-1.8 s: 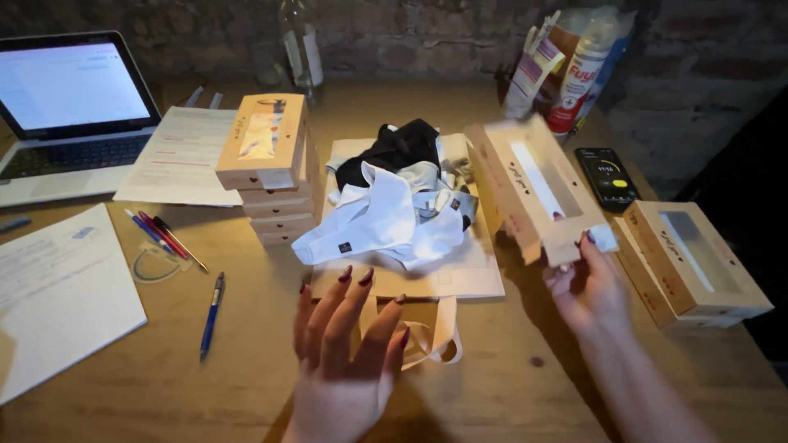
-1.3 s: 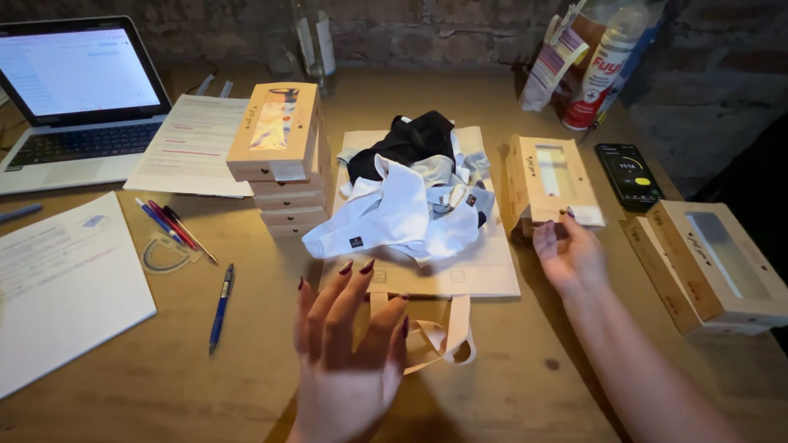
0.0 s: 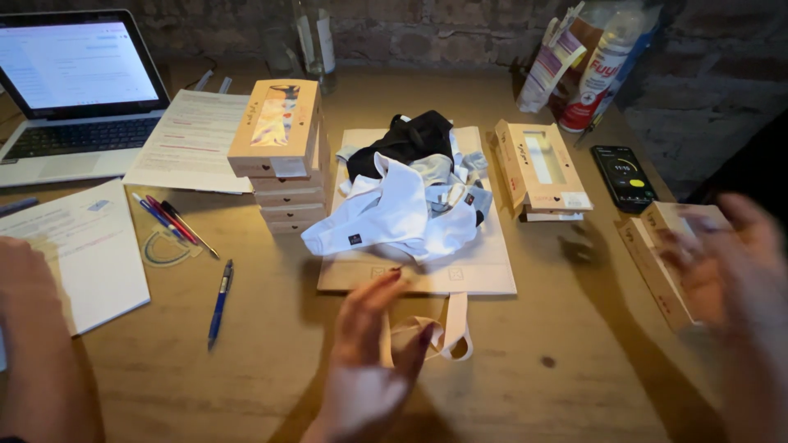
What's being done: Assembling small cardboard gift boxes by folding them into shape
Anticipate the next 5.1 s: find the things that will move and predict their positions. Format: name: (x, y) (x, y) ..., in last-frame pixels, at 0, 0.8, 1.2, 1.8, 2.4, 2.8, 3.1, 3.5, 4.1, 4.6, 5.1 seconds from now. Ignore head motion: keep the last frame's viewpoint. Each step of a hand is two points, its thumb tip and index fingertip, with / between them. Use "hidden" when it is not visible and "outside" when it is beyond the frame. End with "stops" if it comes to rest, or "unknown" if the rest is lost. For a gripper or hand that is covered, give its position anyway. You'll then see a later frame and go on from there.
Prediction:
kraft cardboard window box: (685, 246) (708, 262) (639, 276) (454, 313) (468, 309) (453, 319) (451, 323) (462, 329) (469, 331) (467, 341) (464, 328)
left hand: (428, 330)/(406, 284) (323, 291)/(337, 271) (358, 295)/(368, 292) (393, 318)/(386, 272) (411, 324)/(398, 281) (407, 323)/(391, 283) (408, 325)/(391, 284) (395, 320)/(402, 300) (392, 318)/(389, 282) (410, 335)/(424, 317) (401, 320)/(401, 314)
right hand: (698, 222)/(731, 198) (694, 296)/(725, 266) unknown

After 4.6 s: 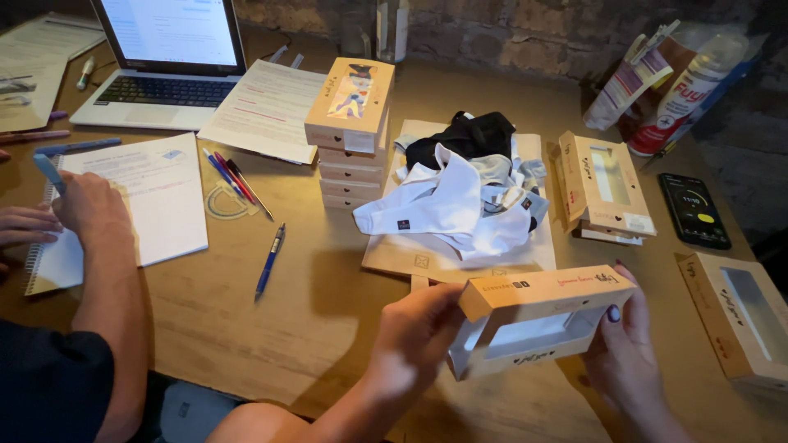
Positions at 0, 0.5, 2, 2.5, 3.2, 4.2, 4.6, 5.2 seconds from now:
kraft cardboard window box: (542, 320) (549, 303) (577, 282) (563, 283) (558, 293) (506, 298) (497, 298) (493, 295)
left hand: (461, 315)/(478, 300) (460, 296)/(461, 289) (465, 317)/(478, 312) (488, 325)/(475, 322) (467, 302)/(461, 269) (518, 332)/(535, 314) (495, 322)/(508, 310) (505, 320)/(516, 310)
right hand: (608, 312)/(616, 269) (612, 302)/(633, 263) (642, 286)/(648, 260) (620, 294)/(622, 262) (619, 288)/(622, 257) (589, 366)/(593, 342) (573, 367)/(611, 337) (572, 360)/(604, 335)

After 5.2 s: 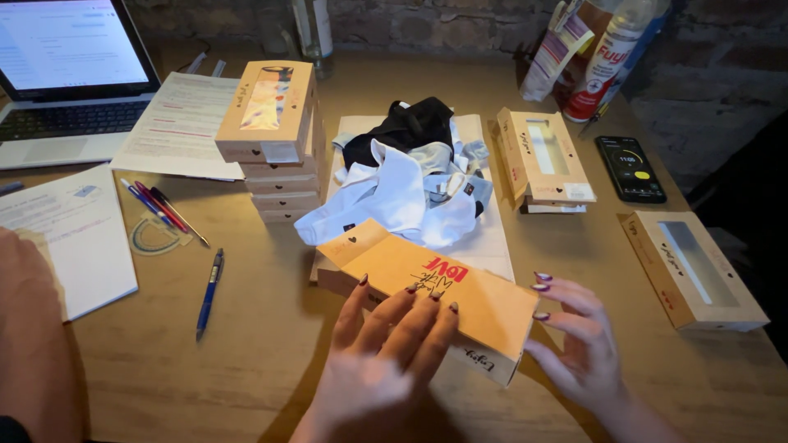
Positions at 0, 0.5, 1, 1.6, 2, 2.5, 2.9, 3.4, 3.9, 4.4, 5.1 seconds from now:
kraft cardboard window box: (431, 297) (430, 297) (431, 294) (418, 297) (413, 297) (426, 300) (443, 312) (424, 300) (432, 306) (418, 304) (406, 298)
left hand: (439, 326)/(449, 313) (440, 326)/(447, 315) (444, 324)/(450, 316) (424, 324)/(438, 304) (422, 323)/(433, 299) (434, 335)/(446, 313) (458, 354)/(469, 328) (440, 330)/(450, 318) (454, 342)/(467, 328) (475, 334)/(462, 317) (442, 337)/(456, 310)
right hand: (522, 345)/(546, 317) (521, 343)/(542, 316) (523, 340)/(547, 325) (544, 340)/(556, 325) (547, 347)/(534, 340) (523, 359)/(524, 341) (538, 362)/(549, 368) (542, 329)/(544, 316) (540, 316)/(538, 307) (541, 357)/(520, 355) (516, 397)/(557, 301)

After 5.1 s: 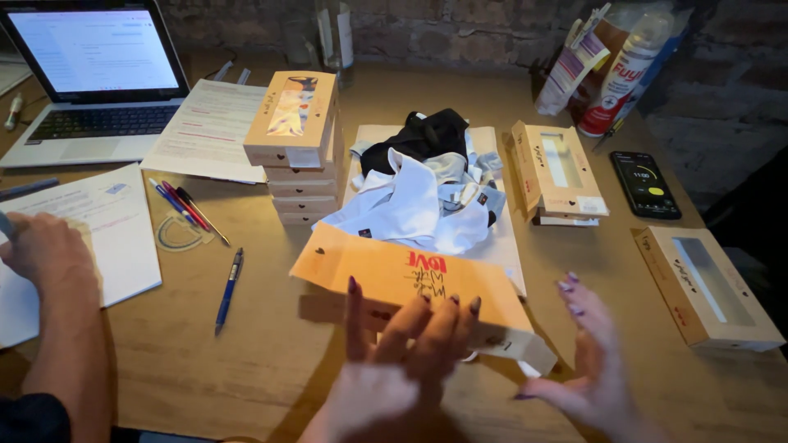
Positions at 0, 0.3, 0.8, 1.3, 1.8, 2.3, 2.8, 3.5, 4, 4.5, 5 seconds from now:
kraft cardboard window box: (425, 293) (426, 309) (488, 270) (475, 299) (477, 285) (583, 136) (563, 147) (575, 153) stops
kraft cardboard window box: (708, 287) (708, 287) (708, 287) (708, 287) (708, 287) (708, 287) (708, 287) (708, 287) (716, 280) (740, 270) (483, 325)
left hand: (455, 336)/(469, 311) (475, 366)/(491, 338) (436, 326)/(420, 285) (445, 335)/(436, 314) (445, 332)/(440, 313) (431, 328)/(438, 321) (425, 328)/(439, 330) (426, 331)/(439, 330) (427, 330)/(440, 329) (426, 328)/(437, 324) (422, 324)/(408, 265)
right hand: (524, 401)/(567, 308) (507, 380)/(518, 337) (551, 324)/(539, 312) (524, 342)/(502, 332) (517, 337)/(503, 305) (610, 170)/(609, 164) (602, 158)/(604, 153) (695, 191)/(717, 178) (679, 314)/(738, 275) (689, 346)/(763, 289) (542, 374)/(565, 299)

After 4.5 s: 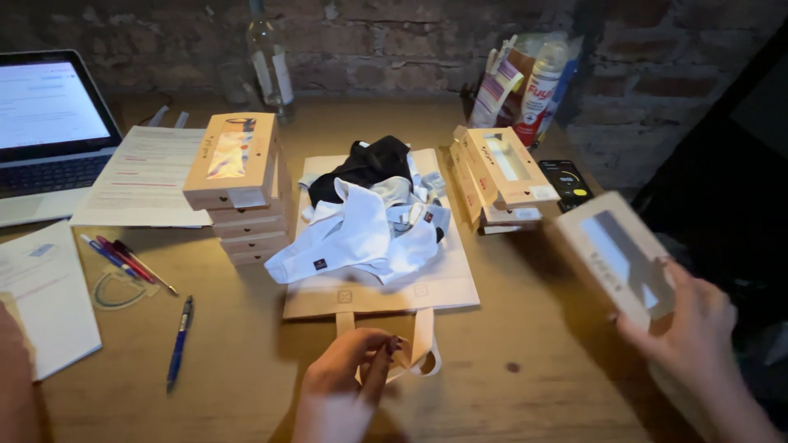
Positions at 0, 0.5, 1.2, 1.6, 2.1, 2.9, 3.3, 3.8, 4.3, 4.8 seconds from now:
kraft cardboard window box: (618, 257) (418, 339) (409, 326) (396, 321) (403, 321) (404, 330) (400, 346) (397, 345) (397, 350) (397, 328)
left hand: (384, 350)/(393, 344) (377, 346)/(358, 291) (382, 346)/(366, 295) (323, 326)/(292, 284) (379, 343)/(367, 297) (367, 338)/(357, 299) (371, 333)/(379, 321) (383, 345)/(367, 298) (387, 346)/(394, 338) (359, 335)/(361, 322)
right hand: (621, 327)/(669, 266) (496, 375)/(501, 301) (519, 286)/(515, 256) (521, 284)/(519, 257) (519, 287)/(520, 256) (520, 288)/(522, 256) (517, 291)/(515, 260) (524, 289)/(531, 255) (516, 296)/(516, 260) (522, 285)/(526, 254)

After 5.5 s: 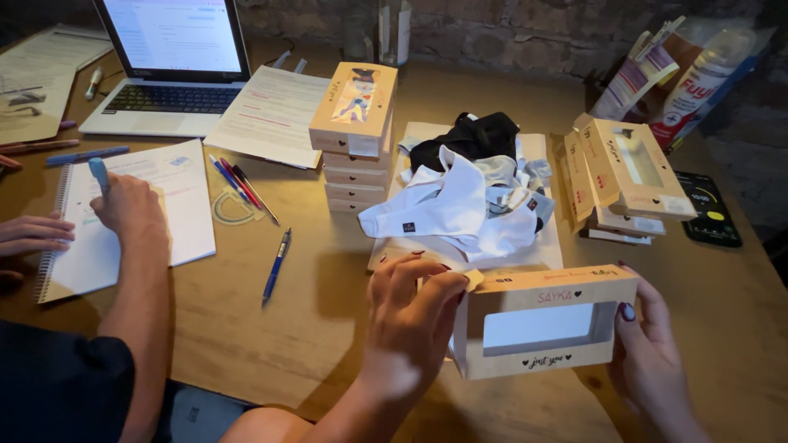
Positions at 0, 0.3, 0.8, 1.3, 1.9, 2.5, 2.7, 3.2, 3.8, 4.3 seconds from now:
kraft cardboard window box: (544, 321) (543, 320) (566, 296) (580, 280) (561, 282) (517, 303) (505, 309) (499, 305) (507, 304) (495, 282)
left hand: (455, 291)/(460, 279) (456, 294)/(461, 284) (466, 302)/(471, 289) (472, 325)/(479, 311) (470, 311)/(473, 303) (522, 341)/(537, 312) (502, 329)/(525, 315) (496, 324)/(512, 312) (503, 321)/(517, 313) (482, 313)/(502, 288)
right hand: (619, 310)/(624, 269) (622, 310)/(624, 270) (646, 295)/(654, 264) (652, 293)/(659, 264) (631, 300)/(619, 277) (596, 359)/(601, 339) (588, 367)/(587, 349) (587, 361)/(599, 331) (599, 360)/(625, 340) (622, 393)/(613, 360)

